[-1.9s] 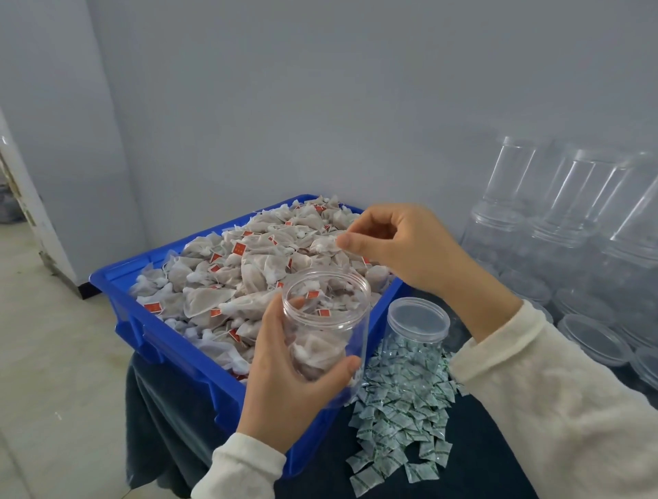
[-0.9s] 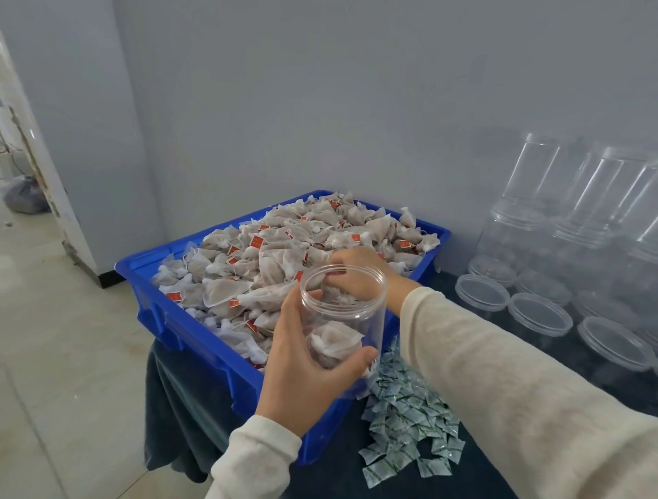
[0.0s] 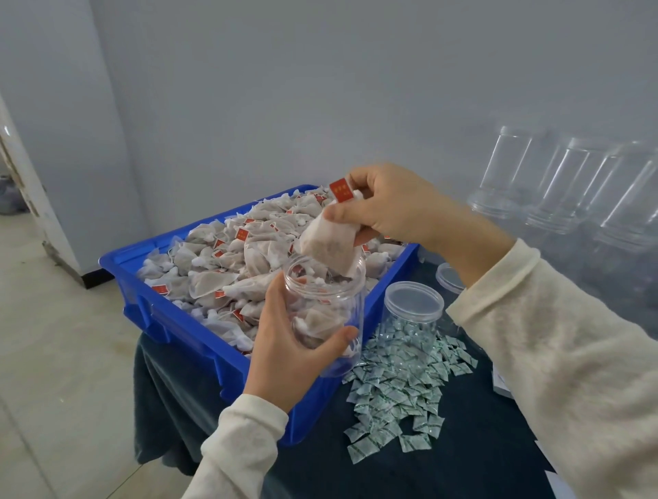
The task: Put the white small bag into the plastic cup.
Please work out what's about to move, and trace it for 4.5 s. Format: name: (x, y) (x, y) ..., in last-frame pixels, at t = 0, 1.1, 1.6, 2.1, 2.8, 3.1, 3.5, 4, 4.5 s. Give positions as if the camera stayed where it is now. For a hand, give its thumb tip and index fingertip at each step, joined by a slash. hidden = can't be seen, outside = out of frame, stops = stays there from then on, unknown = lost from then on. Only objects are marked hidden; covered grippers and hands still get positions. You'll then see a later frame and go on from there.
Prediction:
clear plastic cup: (325, 314) (333, 312) (327, 314) (331, 314) (351, 307) (350, 308) (350, 309) (353, 311) (347, 304)
white tea bag with red tag: (330, 238) (324, 322) (321, 325) (322, 327) (343, 319) (342, 320) hidden hidden hidden
white tea bag with red tag: (252, 287) (252, 287) (269, 269) (284, 253) (362, 231) (362, 267) (358, 299) (362, 316) (350, 308)
left hand: (356, 334)/(303, 272) (364, 340)/(303, 269) (357, 333)/(310, 267) (360, 335)/(310, 272) (387, 336)/(327, 269) (382, 334)/(327, 271) (381, 338)/(328, 271) (385, 342)/(330, 268) (381, 333)/(329, 267)
right hand: (321, 211)/(330, 208) (292, 237)/(282, 233) unknown

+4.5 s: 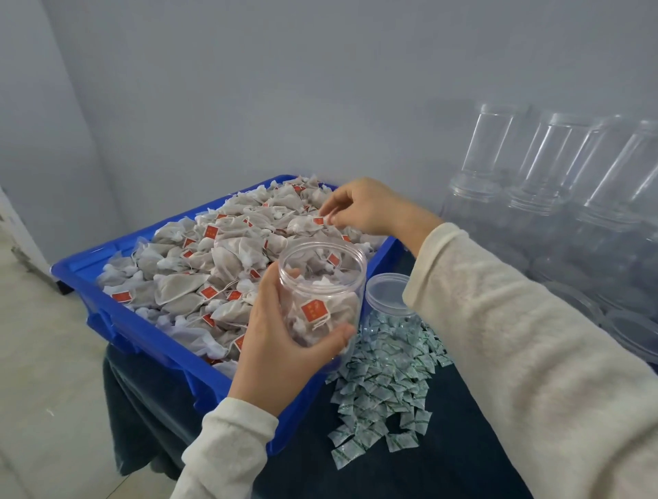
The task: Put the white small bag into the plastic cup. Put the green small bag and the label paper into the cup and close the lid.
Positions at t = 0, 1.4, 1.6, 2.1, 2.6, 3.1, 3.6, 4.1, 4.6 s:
clear plastic cup: (321, 305) (324, 307) (325, 306) (324, 307) (324, 308) (323, 307) (384, 348) (411, 399) (425, 400)
white tea bag with red tag: (322, 311) (325, 311) (327, 312) (327, 317) (327, 324) (326, 328) (395, 375) (417, 426) (431, 431)
white tea bag with red tag: hidden (343, 229) (345, 197) (324, 239) (316, 274) (322, 305) (377, 337) (411, 393) (424, 394)
left hand: (357, 336)/(301, 264) (360, 341)/(301, 262) (361, 343)/(300, 264) (361, 339)/(302, 263) (362, 340)/(297, 265) (361, 339)/(304, 268) (424, 398)/(365, 299) (450, 466)/(396, 362) (464, 469)/(408, 363)
right hand: (334, 220)/(319, 218) (343, 219)/(346, 224) (344, 176)/(345, 181) (333, 235)/(330, 232) (307, 255)/(320, 276) (301, 261)/(359, 315) (465, 317)/(462, 334) (417, 412)/(419, 410) (437, 411)/(430, 415)

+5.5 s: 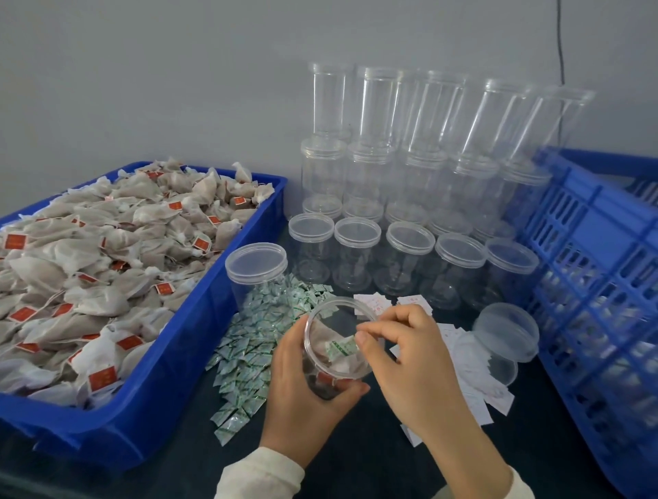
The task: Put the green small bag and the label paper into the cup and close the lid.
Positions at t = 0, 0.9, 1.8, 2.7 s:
clear plastic cup: (337, 350) (354, 356) (370, 356) (384, 355)
white tea bag with red tag: (329, 345) (345, 350) (360, 349) hidden
small green sachet: (342, 348) (367, 360) (382, 361) hidden
white paper label: (413, 433) (416, 427) (452, 344) (380, 347)
left hand: (369, 393)/(319, 317) (380, 406)/(336, 326) (394, 404)/(354, 324) (422, 397)/(364, 317)
right hand: (354, 336)/(347, 333) (408, 434)/(399, 392) (443, 340)/(437, 316) (414, 355)/(381, 358)

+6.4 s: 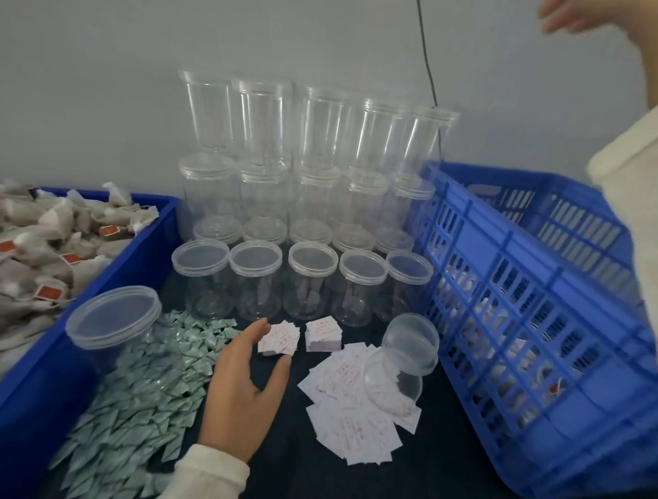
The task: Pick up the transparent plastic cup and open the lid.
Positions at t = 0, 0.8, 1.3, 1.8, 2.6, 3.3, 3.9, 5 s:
clear plastic cup: (128, 349) (123, 351) (126, 357) (126, 355) (163, 398) (179, 387) (175, 386) (202, 394)
clear round lid: (114, 316) (111, 314) (114, 317) (119, 315) (187, 367) (205, 370) (375, 235) (411, 325)
left hand: (287, 361)/(271, 322) (133, 414)/(112, 385) (126, 405)/(93, 368) (204, 359)/(77, 314) (219, 417)/(163, 341) (216, 420)/(157, 346) (226, 415)/(146, 342) (246, 429)/(176, 346)

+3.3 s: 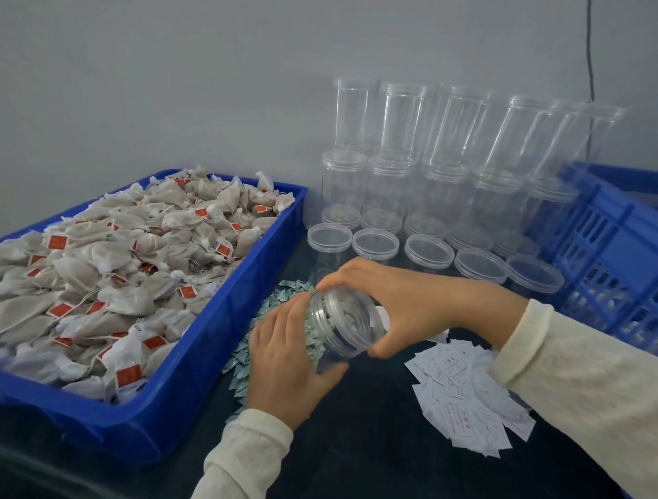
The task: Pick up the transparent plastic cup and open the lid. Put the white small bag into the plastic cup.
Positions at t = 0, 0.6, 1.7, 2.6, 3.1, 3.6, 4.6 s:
clear plastic cup: (325, 331) (320, 331) (338, 343) (202, 281) (110, 240) (125, 244) (147, 258)
clear round lid: (352, 320) (515, 229) (529, 334) hidden hidden hidden hidden
left hand: (344, 368)/(309, 297) (355, 365)/(302, 292) (369, 381)/(320, 301) (265, 319)/(183, 242) (196, 271)/(90, 213) (204, 269)/(104, 216) (210, 273)/(120, 227)
right hand: (364, 351)/(316, 284) (488, 250)/(534, 198) (510, 332)/(553, 314) (246, 216)/(253, 187) (175, 217)/(184, 215) (183, 220)/(183, 220) (149, 196)/(153, 196)

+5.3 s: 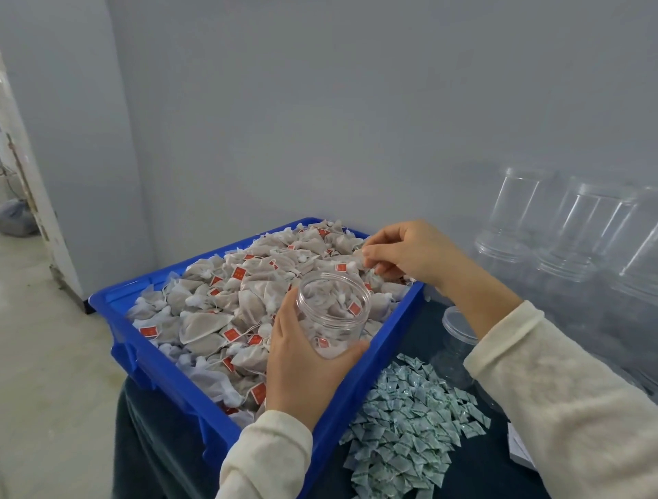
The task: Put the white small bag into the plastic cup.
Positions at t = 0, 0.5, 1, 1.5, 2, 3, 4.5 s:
white tea bag with red tag: hidden hidden hidden (382, 299) (387, 246) (338, 333) (330, 328)
right hand: (363, 250)/(362, 252) (366, 296)/(368, 286) (370, 296)/(372, 300) (373, 284)/(379, 286) (380, 229)/(390, 224) (328, 289)/(331, 289) (361, 325)/(362, 321)

